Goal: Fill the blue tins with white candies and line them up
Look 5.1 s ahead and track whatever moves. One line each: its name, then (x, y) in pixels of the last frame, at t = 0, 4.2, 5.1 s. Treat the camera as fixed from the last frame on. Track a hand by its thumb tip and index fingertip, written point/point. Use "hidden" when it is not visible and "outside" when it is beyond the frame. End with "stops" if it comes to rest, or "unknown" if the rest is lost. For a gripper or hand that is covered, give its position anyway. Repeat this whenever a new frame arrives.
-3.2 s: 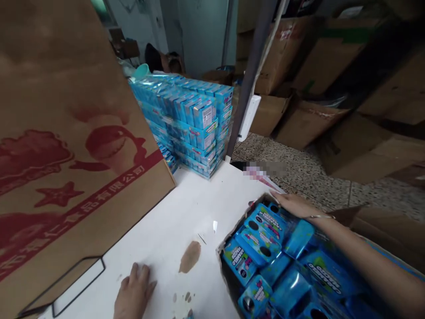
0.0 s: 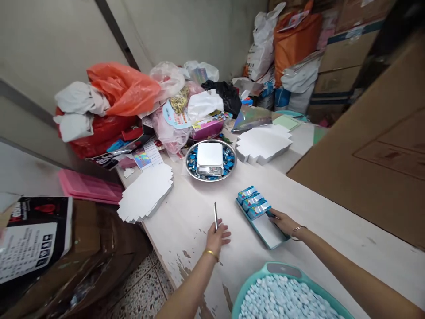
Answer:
narrow metal scoop: (216, 217) (258, 264) (259, 283)
blue display tray with tins: (262, 217) hidden (151, 191)
teal basket of white candies: (289, 306) (301, 296) (306, 312)
left hand: (225, 222)/(221, 221) (272, 299)/(248, 278) (248, 293)/(244, 282)

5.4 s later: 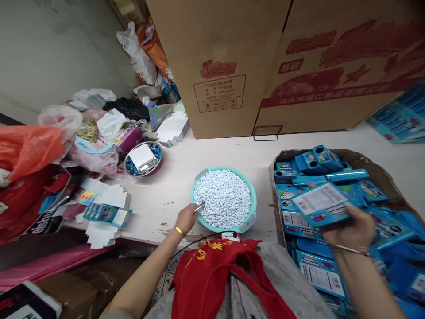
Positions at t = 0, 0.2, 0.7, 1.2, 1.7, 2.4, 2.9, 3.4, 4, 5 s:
narrow metal scoop: (199, 207) (202, 206) (207, 204) (216, 198) (220, 192) (226, 189) (219, 194) (214, 198) (227, 188) (209, 202)
blue candy tin: (300, 211) (271, 224) (261, 226) (253, 202) (245, 196) (235, 195) (255, 195) (252, 194) (237, 196) (256, 193)
left hand: (197, 212)/(198, 211) (207, 206)/(209, 204) (209, 206)/(211, 200) (212, 203)/(212, 196) (217, 198)/(217, 193) (216, 188)/(217, 193) (202, 203)/(205, 201) (210, 200)/(211, 196) (218, 191)/(216, 191) (212, 204)/(212, 200)

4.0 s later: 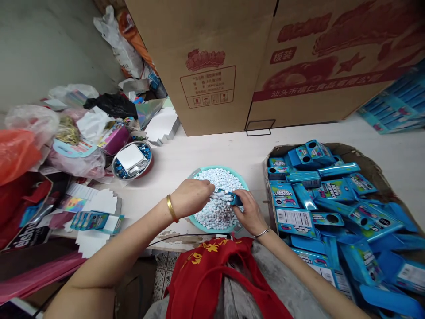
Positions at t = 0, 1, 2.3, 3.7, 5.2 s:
narrow metal scoop: (219, 192) (203, 203) (197, 199) (214, 180) (181, 198)
blue candy tin: (230, 198) (253, 194) (246, 193) (221, 196) (180, 146)
left hand: (209, 197)/(207, 197) (206, 206)/(206, 202) (193, 203)/(194, 202) (209, 197)/(209, 181) (174, 201)/(177, 199)
right hand: (235, 204)/(231, 193) (247, 200)/(253, 191) (242, 198)/(246, 188) (226, 201)/(227, 190) (271, 178)/(277, 168)

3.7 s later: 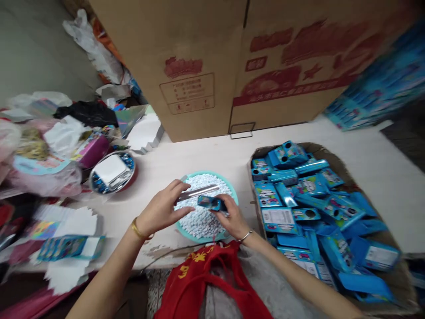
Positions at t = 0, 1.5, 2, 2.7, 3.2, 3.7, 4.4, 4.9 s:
narrow metal scoop: (199, 191) (168, 212) (179, 210) (194, 207) (202, 201) (197, 204) (192, 207) hidden
blue candy tin: (210, 203) (165, 156) stops
blue candy tin: hidden (264, 183) (210, 216) (219, 206) (211, 209) (219, 202) (216, 203) (208, 207)
left hand: (194, 209)/(194, 193) (160, 216)/(163, 213) (195, 217)/(199, 212) (190, 214)/(191, 206) (193, 204)/(196, 207) unknown
right hand: (213, 211)/(213, 199) (254, 182)/(259, 171) (201, 209)/(207, 204) (215, 215)/(219, 193) (206, 216)/(210, 194) (209, 206)/(216, 189) (210, 214)/(216, 191) (203, 216)/(208, 194)

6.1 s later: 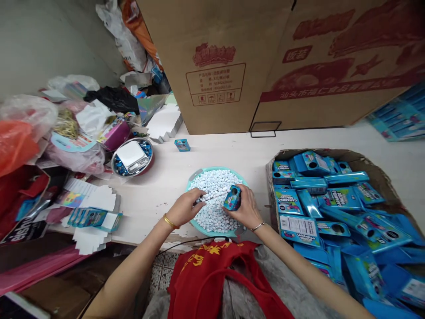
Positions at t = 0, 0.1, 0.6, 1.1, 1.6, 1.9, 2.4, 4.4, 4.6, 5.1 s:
narrow metal scoop: (210, 198) (214, 197) (212, 189) (210, 197) (209, 204) (214, 197) (212, 190) hidden (208, 206) (209, 198)
blue candy tin: (232, 198) (228, 198) (225, 199) (229, 193) (235, 198) (224, 202) (222, 200) (181, 151) stops
blue candy tin: hidden hidden hidden hidden hidden hidden hidden (229, 203) (231, 201) (242, 195)
left hand: (205, 203)/(208, 197) (205, 203)/(208, 197) (198, 195)/(200, 195) (205, 207)/(209, 203) (203, 207)/(205, 200) (204, 203)/(206, 201) (207, 198)/(204, 195) (205, 213)/(208, 211) (210, 209)/(212, 205) (205, 203)/(207, 198)
right hand: (224, 207)/(234, 186) (222, 206)/(230, 186) (218, 208)/(228, 185) (219, 202)/(230, 182) (225, 208)/(236, 186) (218, 209)/(226, 189) (212, 207)/(227, 186) (235, 191)/(232, 194) (236, 189)/(232, 192) (242, 203)/(242, 190)

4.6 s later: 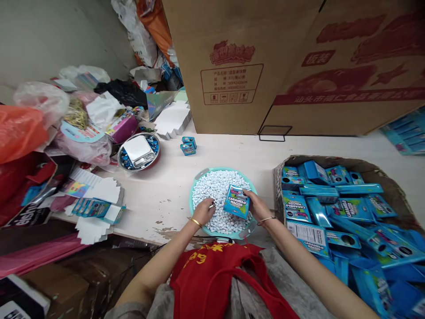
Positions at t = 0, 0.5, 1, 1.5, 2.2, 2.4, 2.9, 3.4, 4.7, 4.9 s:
narrow metal scoop: (212, 205) (216, 197) (229, 194) (201, 198) (213, 197) (223, 194) (229, 192) hidden (214, 182) (201, 185)
blue candy tin: (237, 202) (249, 196) (232, 197) (245, 197) (250, 194) (239, 195) (233, 196) (239, 193) (236, 194) (244, 193)
left hand: (214, 208)/(216, 205) (212, 202)/(214, 197) (216, 197)/(218, 199) (196, 201)/(198, 200) (211, 201)/(213, 195) (214, 199)/(216, 195) (218, 194)/(217, 198) (206, 206)/(207, 205) (202, 186)/(204, 187) (193, 188)/(195, 189)
right hand: (244, 190)/(239, 193) (249, 205)/(249, 192) (239, 206)/(234, 192) (247, 187)/(244, 189) (250, 202)/(251, 192) (242, 206)/(241, 192) (236, 207)/(235, 191) (240, 194)/(240, 188) (239, 204)/(238, 190) (246, 194)/(245, 187)

